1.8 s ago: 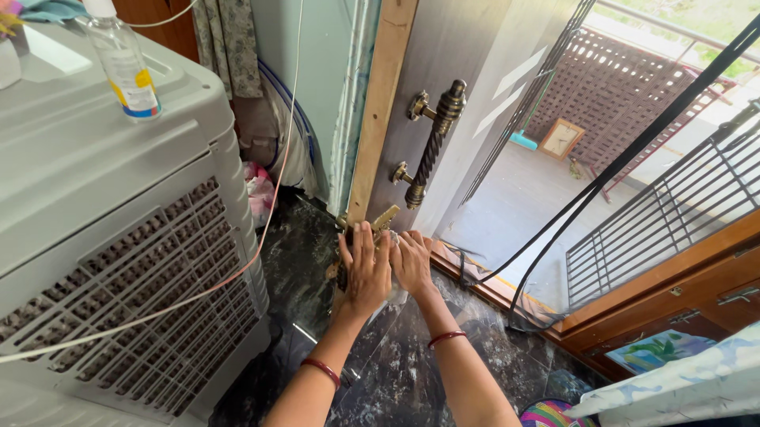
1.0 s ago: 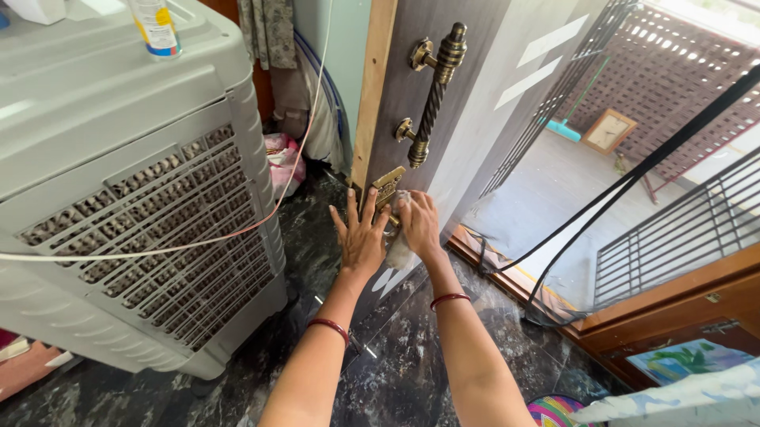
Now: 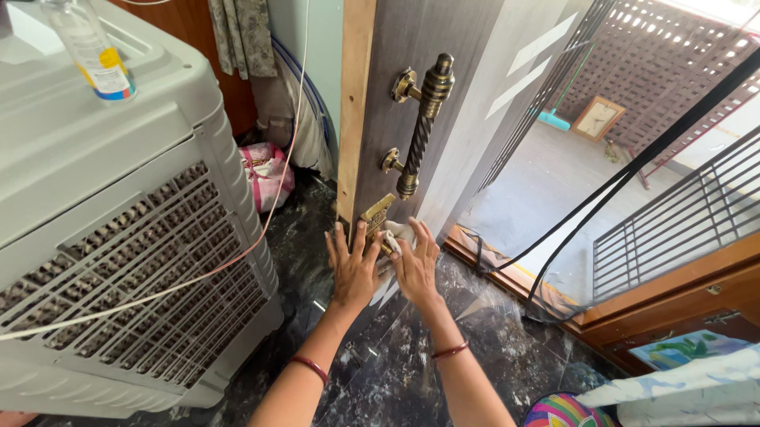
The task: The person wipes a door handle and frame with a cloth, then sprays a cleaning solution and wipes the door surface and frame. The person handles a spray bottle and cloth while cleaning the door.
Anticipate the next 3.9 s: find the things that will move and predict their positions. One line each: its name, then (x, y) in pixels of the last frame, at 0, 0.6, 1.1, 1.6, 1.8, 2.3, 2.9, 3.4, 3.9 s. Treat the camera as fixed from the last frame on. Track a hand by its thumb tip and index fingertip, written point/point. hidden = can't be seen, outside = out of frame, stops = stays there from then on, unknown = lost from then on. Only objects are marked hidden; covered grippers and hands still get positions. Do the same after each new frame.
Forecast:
stained off-white cloth: (392, 249) (404, 263) (408, 263) (448, 222) (410, 221) (398, 225) (401, 235) (422, 162) (407, 183)
grey patterned door with brass handles: (463, 125) (463, 119) (465, 111) (475, 112) (485, 111) (478, 112) (509, 98) stops
left hand: (381, 261)/(379, 235) (374, 260)/(380, 239) (373, 251)/(379, 232) (381, 259)/(385, 237) (372, 259)/(370, 231) (354, 238)/(335, 214) (401, 246)/(384, 224) (435, 173)/(421, 148) (430, 191)/(411, 177)
right hand: (395, 251)/(394, 239) (407, 224)/(411, 227) (416, 215)/(406, 213) (486, 213)/(465, 207) (421, 211)/(409, 207) (390, 222)/(391, 217) (436, 229)/(425, 227) (430, 202)/(420, 176) (434, 203)/(422, 175)

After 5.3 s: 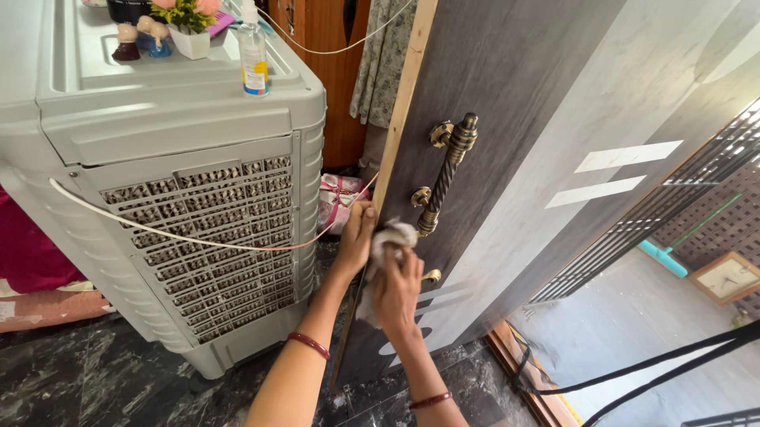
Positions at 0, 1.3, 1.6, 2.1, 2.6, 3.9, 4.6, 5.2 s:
stained off-white cloth: (387, 249) (388, 308) (375, 292) (380, 328) (370, 314) (437, 97) (443, 144) (455, 246)
left hand: (371, 208)/(378, 209) (359, 218)/(365, 211) (356, 218)/(361, 207) (360, 220)/(365, 209) (359, 221)/(364, 208) (368, 214)/(372, 206) (366, 211)/(369, 200) (383, 221)/(373, 210)
right hand: (385, 270)/(383, 251) (398, 310)/(416, 288) (376, 290)/(391, 274) (390, 320)/(401, 309) (376, 308)/(375, 305) (431, 137)/(443, 106) (451, 81)/(458, 115) (468, 219)/(458, 211)

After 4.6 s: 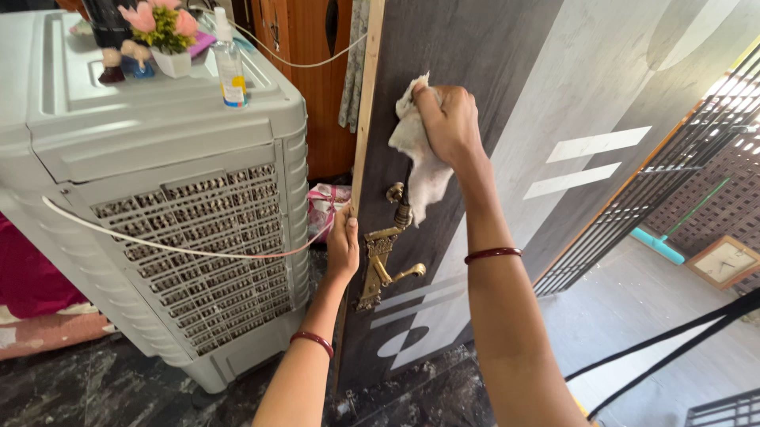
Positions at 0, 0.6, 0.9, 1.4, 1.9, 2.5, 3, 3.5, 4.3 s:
stained off-white cloth: (419, 148) (441, 247) (458, 224) (417, 289) (424, 272) (433, 272) (457, 285) (604, 325) (682, 232)
clear spray bottle: (229, 65) (229, 65) (229, 65) (229, 65) (229, 65) (251, 21) (407, 231) (604, 311) (699, 273)
left hand: (352, 218)/(355, 207) (365, 227)/(356, 217) (458, 265)/(441, 252) (438, 244)/(428, 244) (254, 83)/(203, 21) (260, 59)/outside (412, 250)/(359, 192) (603, 312)/(581, 255) (694, 274)/(672, 231)
right hand: (422, 86)/(433, 119) (452, 220)/(443, 213) (472, 223)/(462, 202) (447, 250)/(451, 239) (436, 248)/(443, 258) (451, 255)/(452, 260) (477, 268)/(477, 254) (620, 303)/(624, 283) (702, 235)/(691, 235)

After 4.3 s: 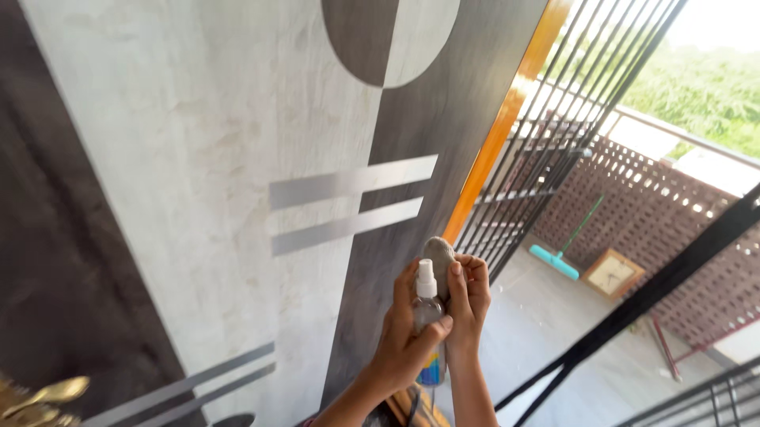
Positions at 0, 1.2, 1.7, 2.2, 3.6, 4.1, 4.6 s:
stained off-white cloth: (439, 261) (489, 110) (475, 25) (470, 29) stops
clear spray bottle: (429, 323) (558, 96) (563, 32) (559, 21) (578, 23) hidden hidden
left hand: (440, 322)/(418, 260) (515, 128)/(514, 113) (503, 69)/(486, 29) (485, 64)/(478, 30) stops
right hand: (458, 262)/(452, 263) (530, 102)/(585, 84) (546, 8)/outside outside outside unknown

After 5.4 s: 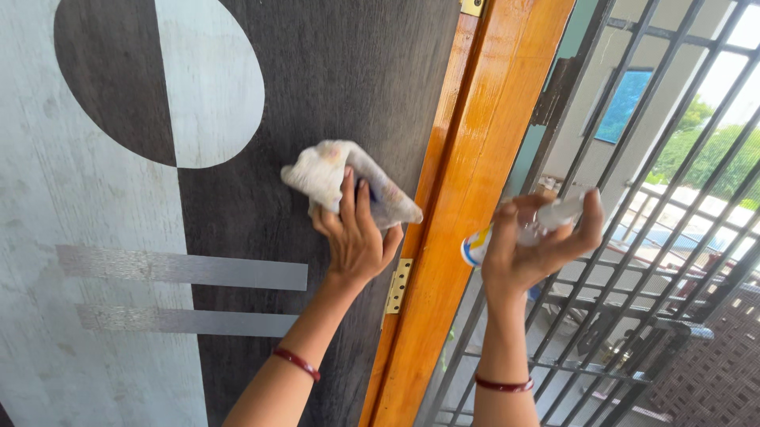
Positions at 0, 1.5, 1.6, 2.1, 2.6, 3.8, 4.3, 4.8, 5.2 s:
stained off-white cloth: (347, 184) (318, 220) (318, 221) (314, 230) (314, 235) (328, 252) (325, 261) (316, 271) (334, 289)
clear spray bottle: (522, 228) (432, 386) (429, 389) (466, 372) (435, 415) (447, 361) (449, 369) (439, 402) (430, 407)
left hand: (397, 217)/(362, 182) (368, 248)/(335, 220) (368, 249)/(335, 221) (363, 257)/(332, 229) (362, 265)/(334, 237) (353, 290)/(339, 256) (350, 297)/(336, 263) (347, 306)/(331, 271) (358, 323)/(345, 288)
right hand: (516, 202)/(576, 196) (420, 370)/(449, 360) (417, 377)/(444, 364) (455, 358)/(493, 353) (425, 399)/(455, 389) (443, 340)/(476, 321) (442, 346)/(476, 332) (431, 378)/(458, 358) (424, 391)/(448, 371)

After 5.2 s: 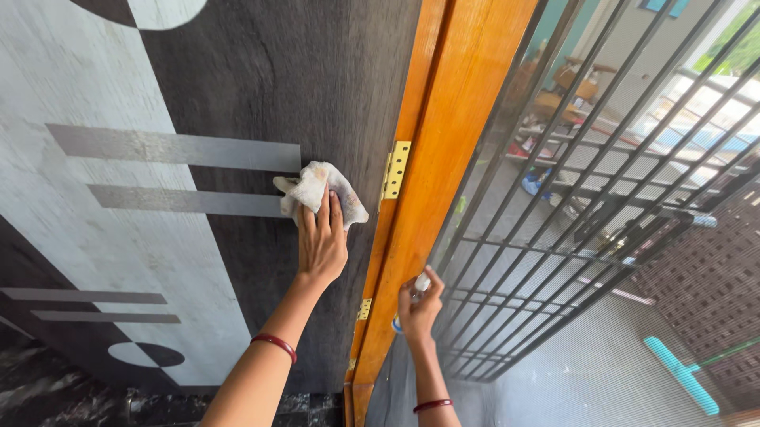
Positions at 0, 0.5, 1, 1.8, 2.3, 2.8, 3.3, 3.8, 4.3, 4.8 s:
stained off-white cloth: (322, 195) (323, 200) (322, 204) (317, 201) (320, 205) (308, 270) (65, 253) outside outside outside
clear spray bottle: (413, 298) (400, 339) (401, 372) (421, 313) (414, 296) (354, 292) (92, 298) outside outside outside
left hand: (347, 226)/(332, 194) (349, 233)/(336, 201) (350, 238)/(335, 206) (347, 236)/(328, 203) (349, 247)/(333, 214) (299, 281)/(322, 247) (105, 345)/(105, 284) outside outside outside
right hand: (409, 285)/(431, 269) (393, 329)/(411, 314) (396, 355)/(414, 337) (416, 299)/(444, 283) (408, 284)/(440, 253) (350, 287)/(392, 228) (88, 303)/(121, 225) outside outside outside

